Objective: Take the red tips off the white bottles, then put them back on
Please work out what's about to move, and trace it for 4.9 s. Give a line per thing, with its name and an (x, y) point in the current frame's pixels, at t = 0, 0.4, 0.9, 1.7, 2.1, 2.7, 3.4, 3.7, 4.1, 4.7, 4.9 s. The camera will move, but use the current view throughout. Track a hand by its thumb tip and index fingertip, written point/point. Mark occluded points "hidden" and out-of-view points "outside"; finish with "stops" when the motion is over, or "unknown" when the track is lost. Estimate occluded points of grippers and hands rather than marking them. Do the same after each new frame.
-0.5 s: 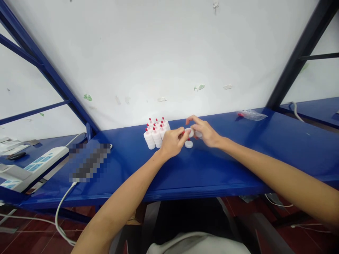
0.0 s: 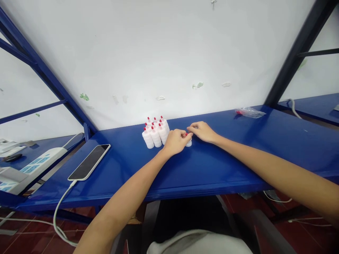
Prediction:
left hand: (193, 134)/(183, 142) (195, 133)/(182, 141) (194, 139)/(186, 141) (196, 141)/(187, 141) (190, 131)/(180, 139) (196, 129)/(182, 139) (200, 137)/(187, 141) (201, 141)/(186, 141) (200, 144)/(185, 141) (197, 141)/(184, 140) (197, 141)/(185, 140)
right hand: (188, 128)/(191, 133) (190, 123)/(189, 130) (187, 139)/(183, 135) (191, 139)/(190, 141) (188, 127)/(185, 129) (190, 121)/(188, 125) (191, 132)/(188, 131) (193, 140)/(186, 134) (193, 141)/(185, 135) (186, 142)/(182, 134) (186, 141)/(182, 134)

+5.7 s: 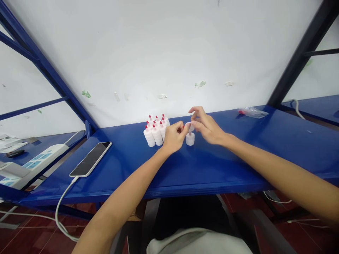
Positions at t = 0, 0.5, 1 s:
left hand: (190, 125)/(180, 134) (198, 124)/(184, 134) (200, 120)/(185, 128)
right hand: (192, 123)/(189, 115) (195, 121)/(190, 121) (195, 115)/(194, 120)

